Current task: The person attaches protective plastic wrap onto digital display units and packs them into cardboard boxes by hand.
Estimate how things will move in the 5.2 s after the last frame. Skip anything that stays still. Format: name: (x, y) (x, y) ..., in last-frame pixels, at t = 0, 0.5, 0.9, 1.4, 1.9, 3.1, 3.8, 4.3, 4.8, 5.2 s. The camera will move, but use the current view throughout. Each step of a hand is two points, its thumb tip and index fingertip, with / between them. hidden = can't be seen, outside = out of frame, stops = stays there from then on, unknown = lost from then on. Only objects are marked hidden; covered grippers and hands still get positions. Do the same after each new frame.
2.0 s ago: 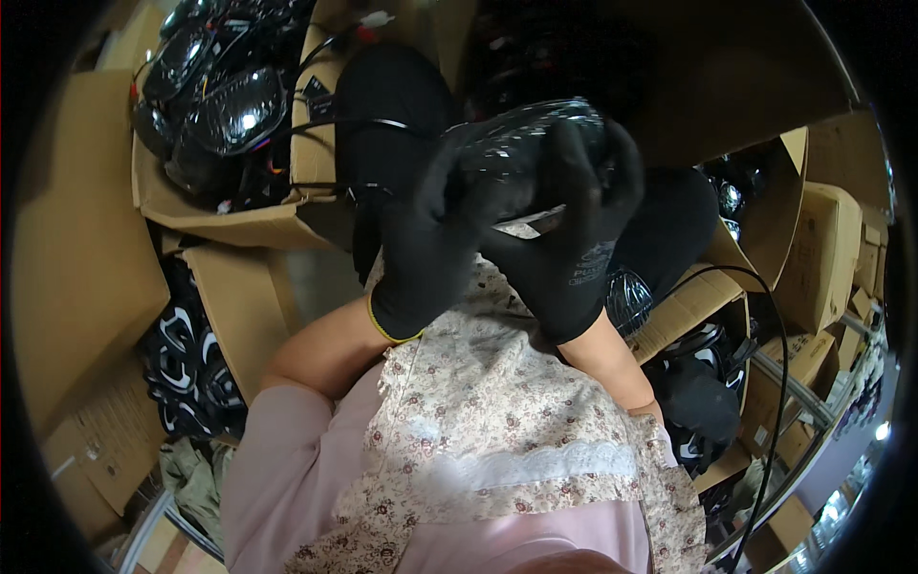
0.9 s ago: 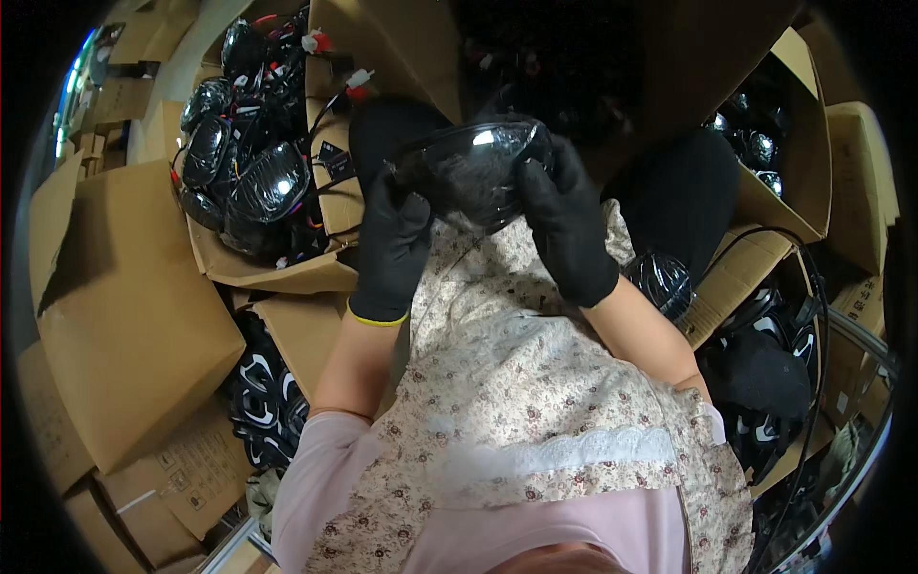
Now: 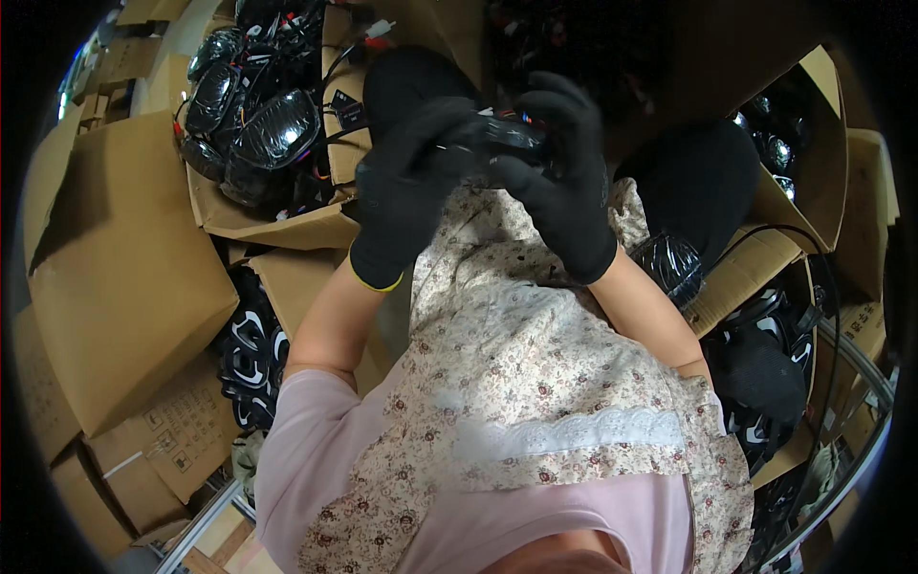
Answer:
black display unit with plastic-wrapped cover: (488, 143) (461, 164) (463, 178) (244, 132) (189, 195) hidden hidden hidden hidden hidden
plastic-wrapped display cover: (668, 267) (668, 267) (668, 267) (668, 267) (668, 267) (657, 278) (660, 283) (693, 215) (671, 140) (667, 137)
left hand: (460, 149)/(452, 111) (441, 179)/(444, 132) (464, 206)/(438, 156) (200, 166)/(207, 141) (147, 217)/(154, 207) (633, 88)/(623, 59) (553, 40)/(541, 28) (524, 31)/(519, 10) outside outside
right hand: (498, 154)/(521, 101) (463, 188)/(480, 125) (469, 201)/(472, 137) (500, 182)/(518, 108) (545, 157)/(549, 112) (630, 328)/(679, 279) (647, 311)/(697, 280) (707, 261)/(716, 244) (688, 180)/(693, 172) (686, 174)/(690, 165)

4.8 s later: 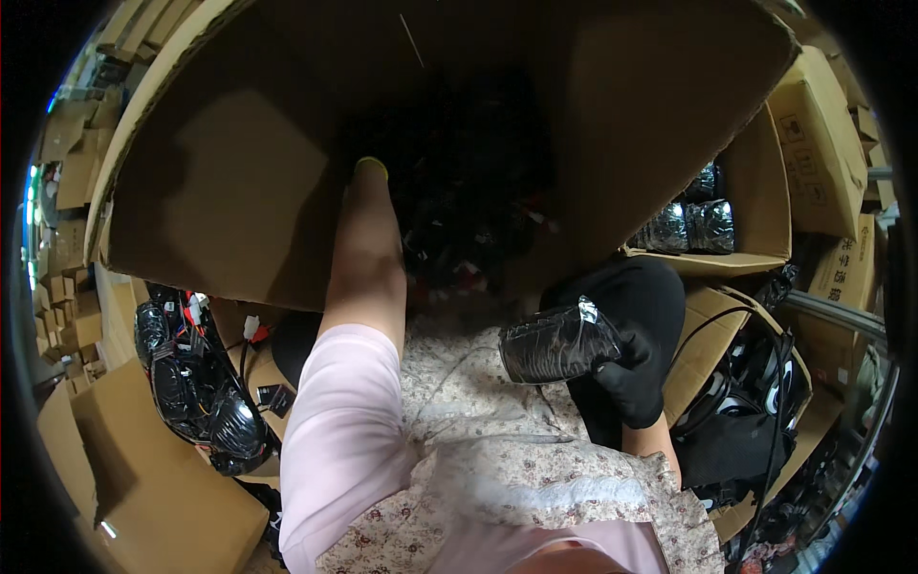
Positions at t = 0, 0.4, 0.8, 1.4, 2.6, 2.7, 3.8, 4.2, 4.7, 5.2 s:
plastic-wrapped display cover: (559, 342) (555, 330) (547, 321) (546, 376) (523, 427) (528, 433) (528, 386) (524, 377) (506, 422) (506, 407)
black digital display unit with wires: hidden (402, 139) (461, 243) (527, 379) (524, 419) (529, 413) (534, 383) (532, 369) (514, 420) (516, 403)
left hand: (414, 90)/(413, 84) (388, 119)/(398, 108) (416, 258)/(412, 219) (474, 436)/(482, 372) (515, 447)/(518, 418) (516, 456)/(523, 434) (504, 409)/(494, 355) (506, 396)/(494, 344) (499, 442)/(482, 414) (500, 443)/(472, 382)
right hand: (588, 371)/(596, 347) (587, 359)/(593, 335) (604, 342)/(585, 310) (600, 392)/(581, 355) (527, 460)/(537, 434) (518, 468)/(528, 450) (545, 413)/(564, 361) (537, 393)/(566, 353) (515, 433)/(542, 404) (521, 431)/(564, 381)

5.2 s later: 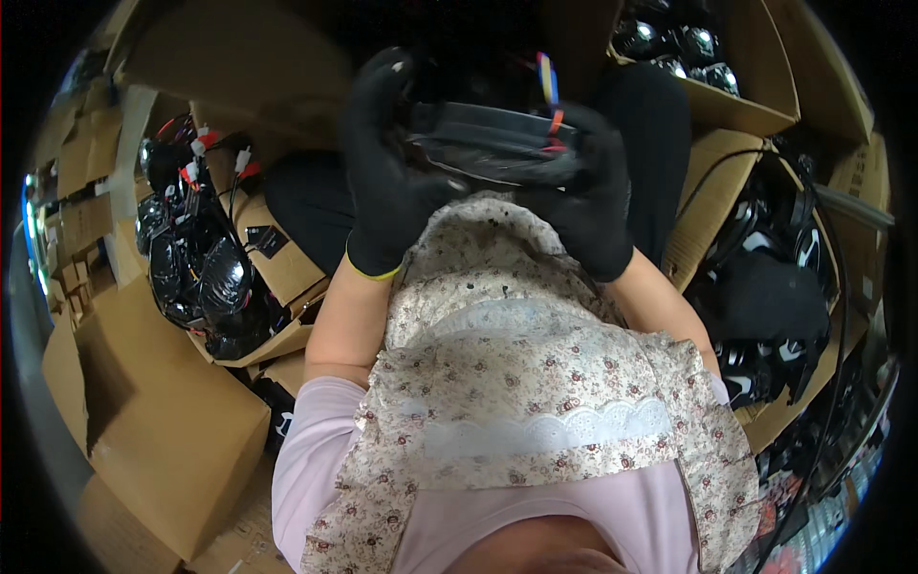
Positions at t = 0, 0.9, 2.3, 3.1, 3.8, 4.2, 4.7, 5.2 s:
plastic-wrapped display cover: (491, 161) (506, 225) (505, 250) (497, 233) (520, 215) (501, 201) (516, 248) (513, 278)
black digital display unit with wires: (495, 129) (499, 193) (500, 201) (521, 183) (511, 194) (494, 183) (513, 237) (520, 225)
left hand: (478, 168)/(437, 91) (490, 236)/(481, 210) (495, 266)/(491, 216) (495, 235)/(473, 174) (472, 233)/(490, 182) (494, 193)/(477, 145) (505, 240)/(503, 218) (504, 283)/(504, 244)
right hand: (513, 193)/(549, 112) (517, 239)/(535, 204) (506, 249)/(520, 228) (527, 237)/(535, 236) (569, 232)/(573, 197) (532, 198)/(536, 166) (522, 258)/(532, 227) (514, 286)/(526, 264)

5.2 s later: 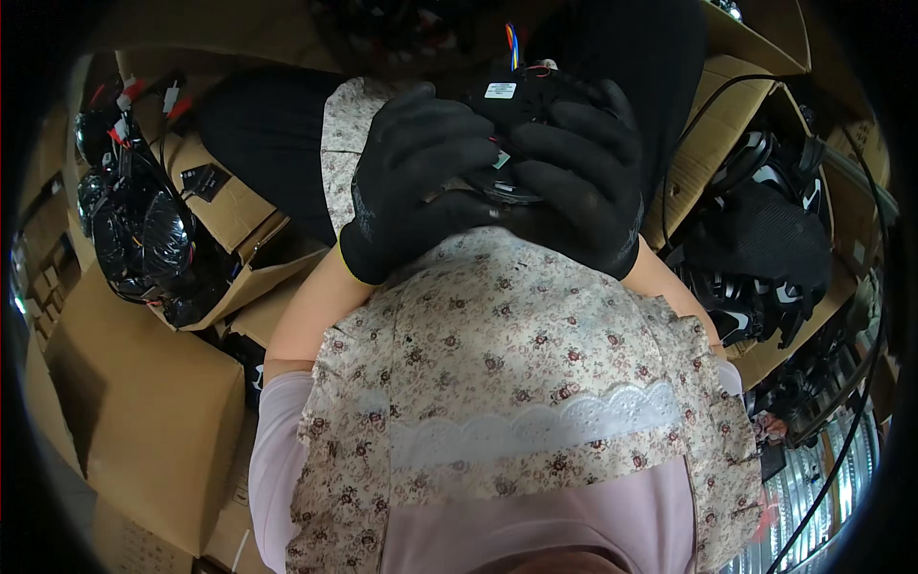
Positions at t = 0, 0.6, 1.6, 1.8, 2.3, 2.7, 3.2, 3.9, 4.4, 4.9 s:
plastic-wrapped display cover: (502, 189) (494, 159) (494, 163) (371, 65) hidden (60, 210) hidden hidden hidden hidden
black digital display unit with wires: (509, 122) (494, 134) (497, 103) (365, 70) hidden (62, 210) hidden hidden hidden hidden
left hand: (489, 197)/(489, 146) (494, 170)/(477, 117) (486, 172)/(472, 137) (293, 119)/(289, 89) unknown
right hand: (501, 200)/(521, 171) (499, 181)/(511, 141) (487, 180)/(512, 125) (581, 124)/(593, 79) (538, 96)/(530, 73) (521, 100)/(515, 79) outside outside unknown

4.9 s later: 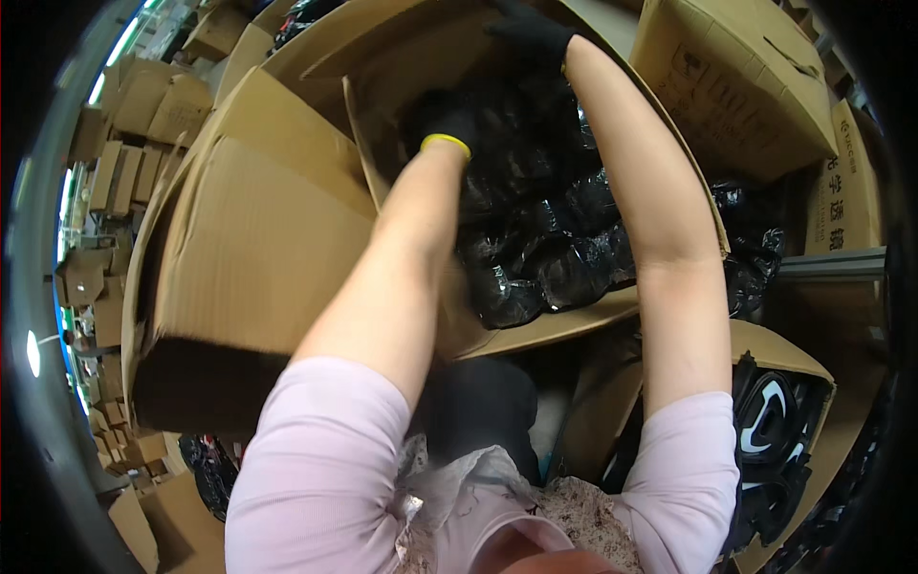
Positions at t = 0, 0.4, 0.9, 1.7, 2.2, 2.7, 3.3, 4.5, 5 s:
stack of plastic-wrapped display covers: (442, 115) (439, 113) (423, 133) (449, 72) (451, 508) (451, 517) (449, 564) (479, 534) (478, 536)
stack of plastic-wrapped display covers: hidden hidden hidden (591, 13) (727, 492) (358, 460) (443, 525) (488, 515) (486, 520)
cardboard box of wrapped covers: (531, 194) (534, 145) (529, 185) (529, 185) (529, 185) (529, 185) (529, 185) (529, 185) hidden
long black cable: (696, 510) (696, 510) (696, 510) (696, 510) (696, 510) (696, 510) (696, 510) (696, 510) outside
left hand: (477, 112)/(459, 88) (460, 106)/(453, 97) (432, 98)/(423, 83) (453, 79)/(430, 67) (431, 513)/(430, 532) (428, 542)/(418, 531) (432, 555)/(403, 511) (447, 538)/(454, 528) (448, 533)/(459, 525)
right hand: (477, 21)/outside (507, 23)/outside (499, 68)/(493, 33) (630, 24)/outside (749, 508)/(733, 386) (399, 472)/(367, 464) (477, 520)/(464, 490) outside/(580, 573) outside

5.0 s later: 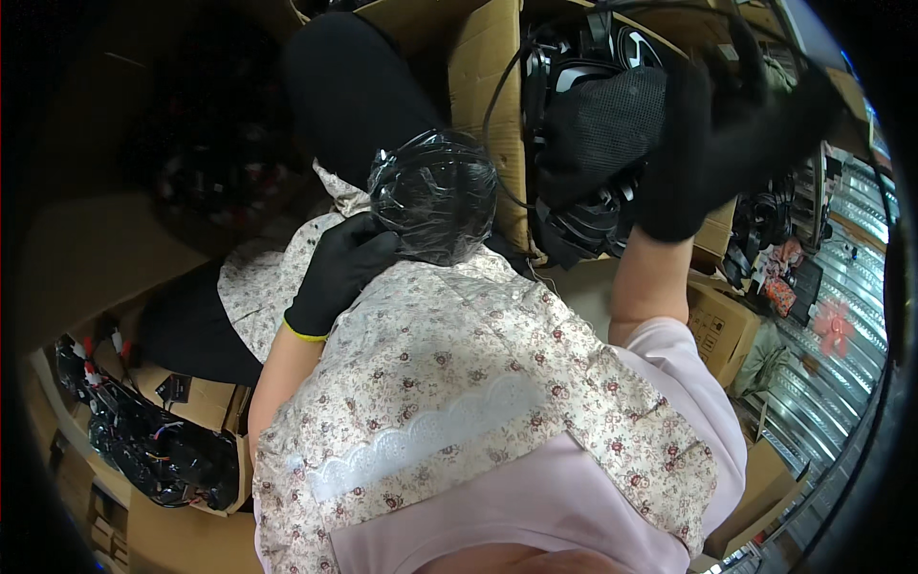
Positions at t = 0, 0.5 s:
long black cable: (746, 29) (558, 184)
right hand: (720, 75)/(774, 64) (723, 250)/(680, 262)

